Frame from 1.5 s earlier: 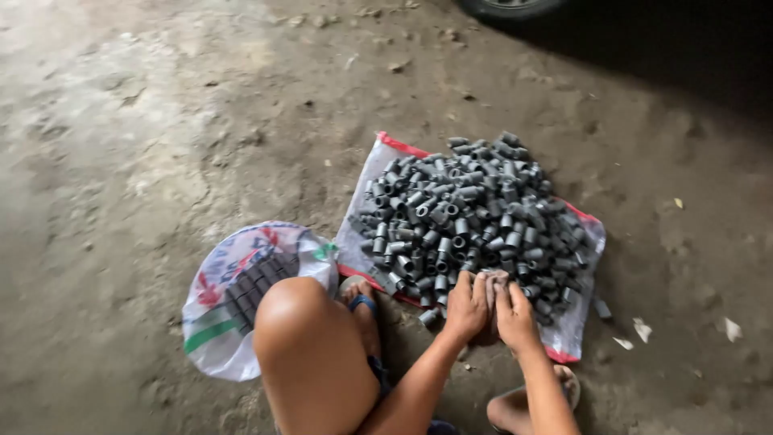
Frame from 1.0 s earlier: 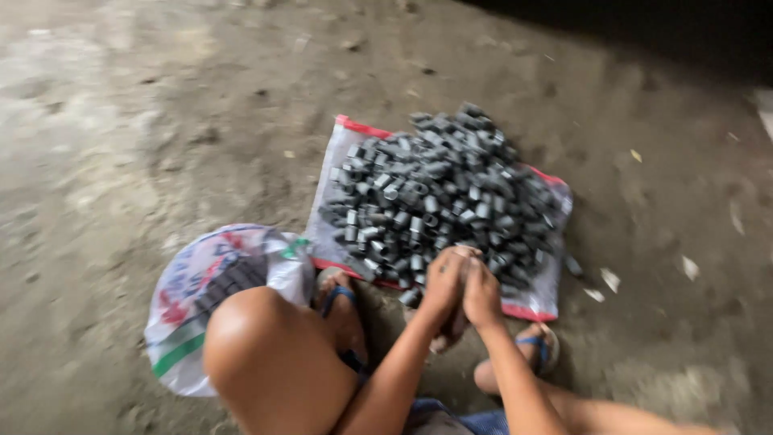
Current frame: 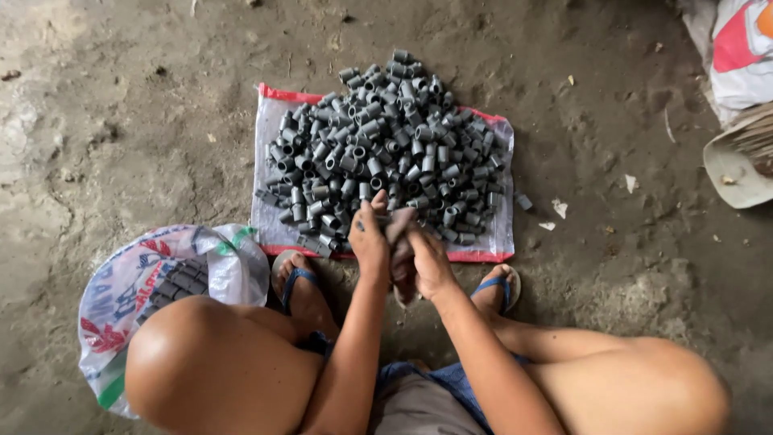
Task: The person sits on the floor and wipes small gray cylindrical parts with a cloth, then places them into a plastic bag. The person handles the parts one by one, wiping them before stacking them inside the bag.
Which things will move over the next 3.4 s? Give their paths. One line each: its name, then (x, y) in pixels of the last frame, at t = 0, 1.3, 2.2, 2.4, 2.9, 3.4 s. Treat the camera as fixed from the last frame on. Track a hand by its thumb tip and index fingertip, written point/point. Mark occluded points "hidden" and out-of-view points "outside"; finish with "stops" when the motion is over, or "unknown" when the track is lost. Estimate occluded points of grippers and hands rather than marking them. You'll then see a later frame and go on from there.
pinkish-brown cloth glove: (402, 248) (425, 254) (575, 248) (443, 249) (429, 255) (402, 234)
stack of gray pipe fittings: (382, 221) (397, 227) (391, 210) (410, 217) (405, 227) hidden
left hand: (368, 197)/(386, 203) (389, 205)/(395, 218) (382, 197)/(394, 200) (399, 211)/(405, 203) (400, 200)/(419, 207) (374, 198)/(401, 186)
right hand: (403, 229)/(395, 236) (425, 248)/(425, 229) (527, 249)/(534, 228) (435, 260)/(429, 232) (427, 258)/(413, 258) (405, 251)/(395, 243)

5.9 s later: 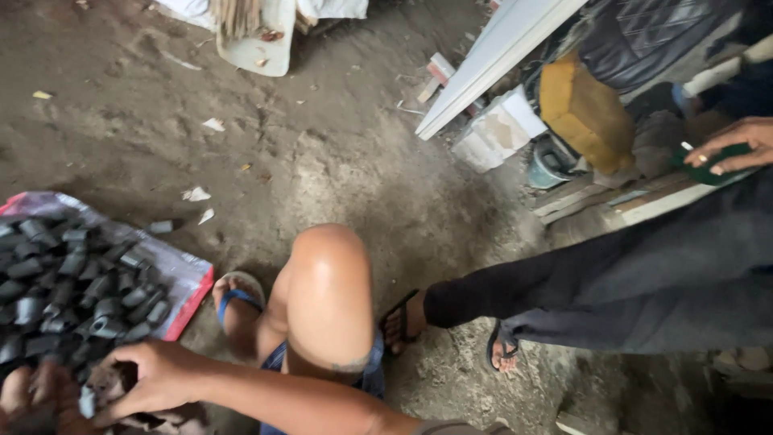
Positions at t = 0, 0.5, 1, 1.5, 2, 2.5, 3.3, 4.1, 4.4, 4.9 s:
pinkish-brown cloth glove: (127, 399) (126, 391) (94, 394) (113, 421) (70, 413) (89, 432) (86, 429) (104, 401) (127, 429) (108, 333)
stack of gray pipe fittings: hidden hidden (42, 413) (50, 423) outside outside outside (45, 417) hidden hidden
left hand: (21, 396)/(18, 404) (112, 383)/(96, 351) (60, 390)/(59, 369) (70, 405)/(69, 390) outside outside/(1, 410) (17, 406)/(40, 418) (28, 394)/(49, 380) outside outside
right hand: (104, 413)/(98, 379) (91, 362)/(71, 337) (396, 157)/(404, 142) (126, 406)/(77, 384) (33, 424)/(30, 418) outside/(49, 423) outside (98, 414)/(78, 406) (111, 400)/(113, 388) (97, 312)/(109, 295)

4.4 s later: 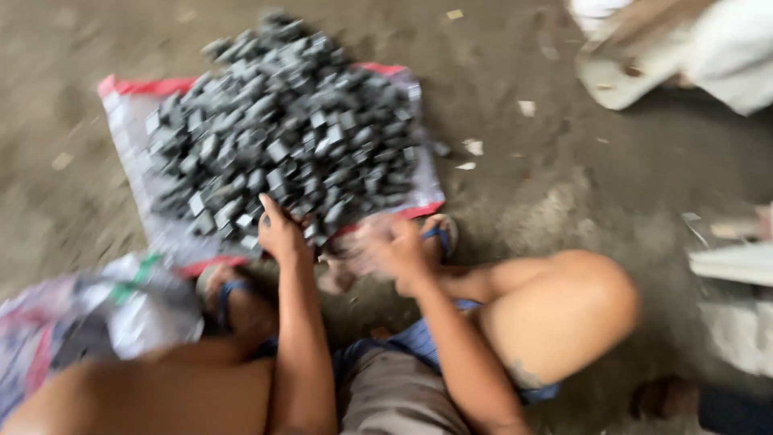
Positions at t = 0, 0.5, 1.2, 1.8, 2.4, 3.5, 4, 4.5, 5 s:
pinkish-brown cloth glove: (356, 256) (404, 194) (357, 201) (363, 201) (398, 216) (380, 216) (379, 225) (368, 224) (372, 229)
stack of gray pipe fittings: hidden hidden hidden (379, 235) (339, 197) (327, 194) (353, 202) (338, 194) (348, 193)
left hand: (268, 195)/(290, 211) (311, 248)/(298, 250) (369, 210)/(373, 218) (388, 211)/(391, 226) (335, 190)/(337, 187) (322, 178)/(328, 181) (349, 184)/(352, 186) (342, 179)/(341, 178) (350, 182)/(349, 167)
right hand: (366, 232)/(370, 226) (418, 179)/(423, 173) (370, 207)/(370, 200) (386, 210)/(382, 205) (404, 203)/(409, 179) (392, 201)/(393, 208) (383, 202)/(385, 200) (362, 240)/(373, 225) (381, 205)/(374, 204)

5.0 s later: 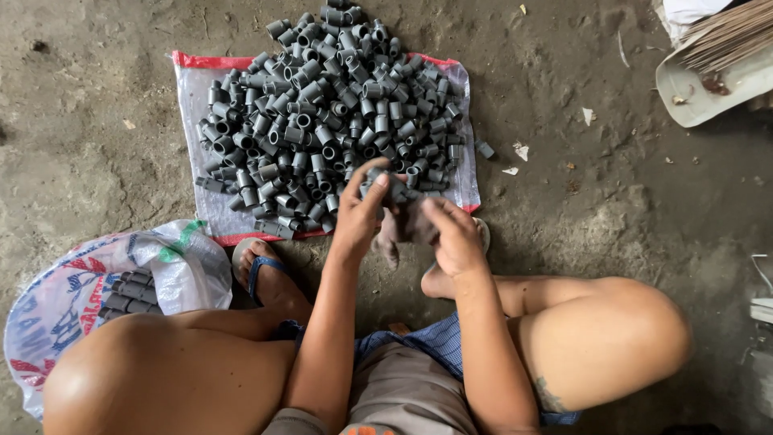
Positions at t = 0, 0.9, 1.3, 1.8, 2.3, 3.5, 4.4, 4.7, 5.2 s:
pinkish-brown cloth glove: (405, 226) (398, 206) (422, 238) (416, 246) (413, 225) (389, 184) (443, 218) (436, 203) (409, 200)
stack of gray pipe fittings: (386, 187) (352, 192) (411, 227) (409, 214) hidden (392, 216) (431, 214) (424, 217) (423, 217)
left hand: (390, 176)/(390, 161) (347, 174)/(356, 166) (410, 191)/(415, 202) (431, 217)/(425, 188) (332, 204)/(320, 213) (400, 183)/(407, 203) (423, 204)/(430, 218) (442, 217)/(432, 221) (412, 188)/(431, 226)
right hand: (418, 203)/(411, 201) (441, 208)/(433, 202) (423, 206)/(415, 206) (425, 198)/(418, 192) (440, 202)/(439, 186) (413, 188)/(410, 177) (455, 188)/(447, 186) (437, 193)/(428, 194) (438, 194)/(433, 188)

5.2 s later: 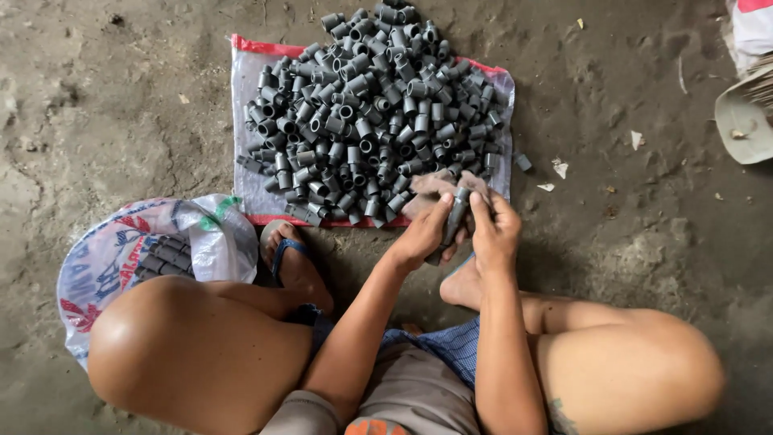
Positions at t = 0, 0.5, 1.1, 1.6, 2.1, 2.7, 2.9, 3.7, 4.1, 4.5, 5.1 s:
pinkish-brown cloth glove: (442, 199) (446, 221) (448, 211) (438, 212) (443, 173) (455, 217) (447, 222) (432, 233) (460, 227) (464, 203) (459, 226)
stack of gray pipe fittings: (454, 217) (376, 203) hidden hidden (417, 208) (419, 200) (407, 200) (376, 204) (437, 207) (445, 204) (354, 216)
gray pipe fitting: hidden hidden (330, 212) (346, 204) (455, 183) (437, 191) (416, 168) (385, 173) (440, 201) (455, 197) hidden
left hand: (447, 187)/(461, 227) (365, 176)/(380, 190) (345, 201)/(336, 213) (349, 203)/(342, 211) (439, 190)/(431, 202) (434, 180)/(430, 195) (418, 169)/(416, 180) (396, 176)/(393, 183) (455, 215)/(444, 206) (454, 204)/(454, 201) (344, 187)/(352, 197)
right hand: (472, 196)/(468, 190) (488, 194)/(475, 189) (483, 193)/(469, 184) (469, 193)/(457, 186) (446, 192)/(449, 190) (469, 183)/(462, 179) (468, 190)/(462, 187) (458, 199)/(452, 198) (458, 184)/(451, 182) (464, 180)/(458, 176) (480, 193)/(480, 187)

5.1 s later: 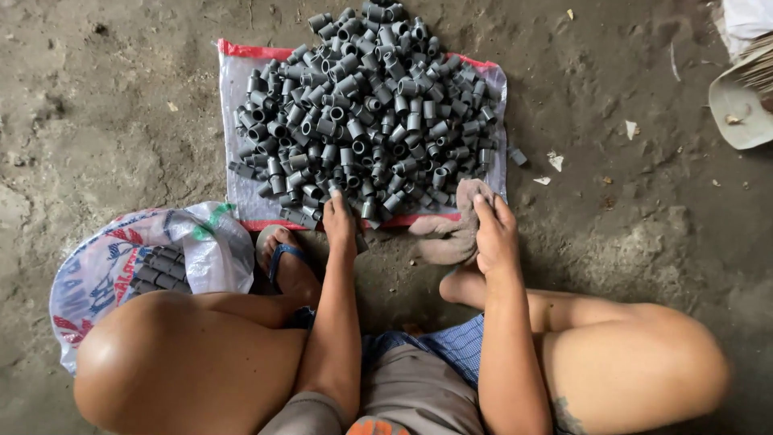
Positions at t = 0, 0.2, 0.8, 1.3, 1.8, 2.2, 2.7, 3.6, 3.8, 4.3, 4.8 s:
pinkish-brown cloth glove: (455, 227) (463, 224) (455, 225) (446, 233) (440, 227) (463, 216) (459, 228) (473, 214) (475, 219) (468, 224) (472, 197)
stack of gray pipe fittings: (350, 220) (361, 231) hidden hidden (415, 223) (421, 229) (428, 236) (430, 216) (423, 210) (441, 225) (436, 224)
gray pipe fitting: hidden hidden (374, 205) (372, 205) (454, 198) (477, 200) (463, 210) (447, 175) (433, 167) (465, 189) (442, 175)
left hand: (339, 191)/(348, 200) (358, 203)/(357, 208) (384, 212)/(368, 211) (383, 209)/(368, 212) (424, 203)/(425, 211) (435, 207)/(441, 220) (442, 219)/(449, 227) (424, 195)/(441, 182) (415, 189)/(430, 177) (442, 201)/(454, 197) (430, 181)/(456, 208)
right hand: (476, 192)/(476, 186) (482, 190)/(483, 185) (473, 195)/(474, 192) (463, 197)/(465, 188) (445, 193)/(447, 182) (499, 188)/(482, 190) (478, 194)/(466, 202) (513, 186)/(501, 177) (512, 188)/(511, 179) (468, 191)/(460, 193) (450, 205)/(443, 199)

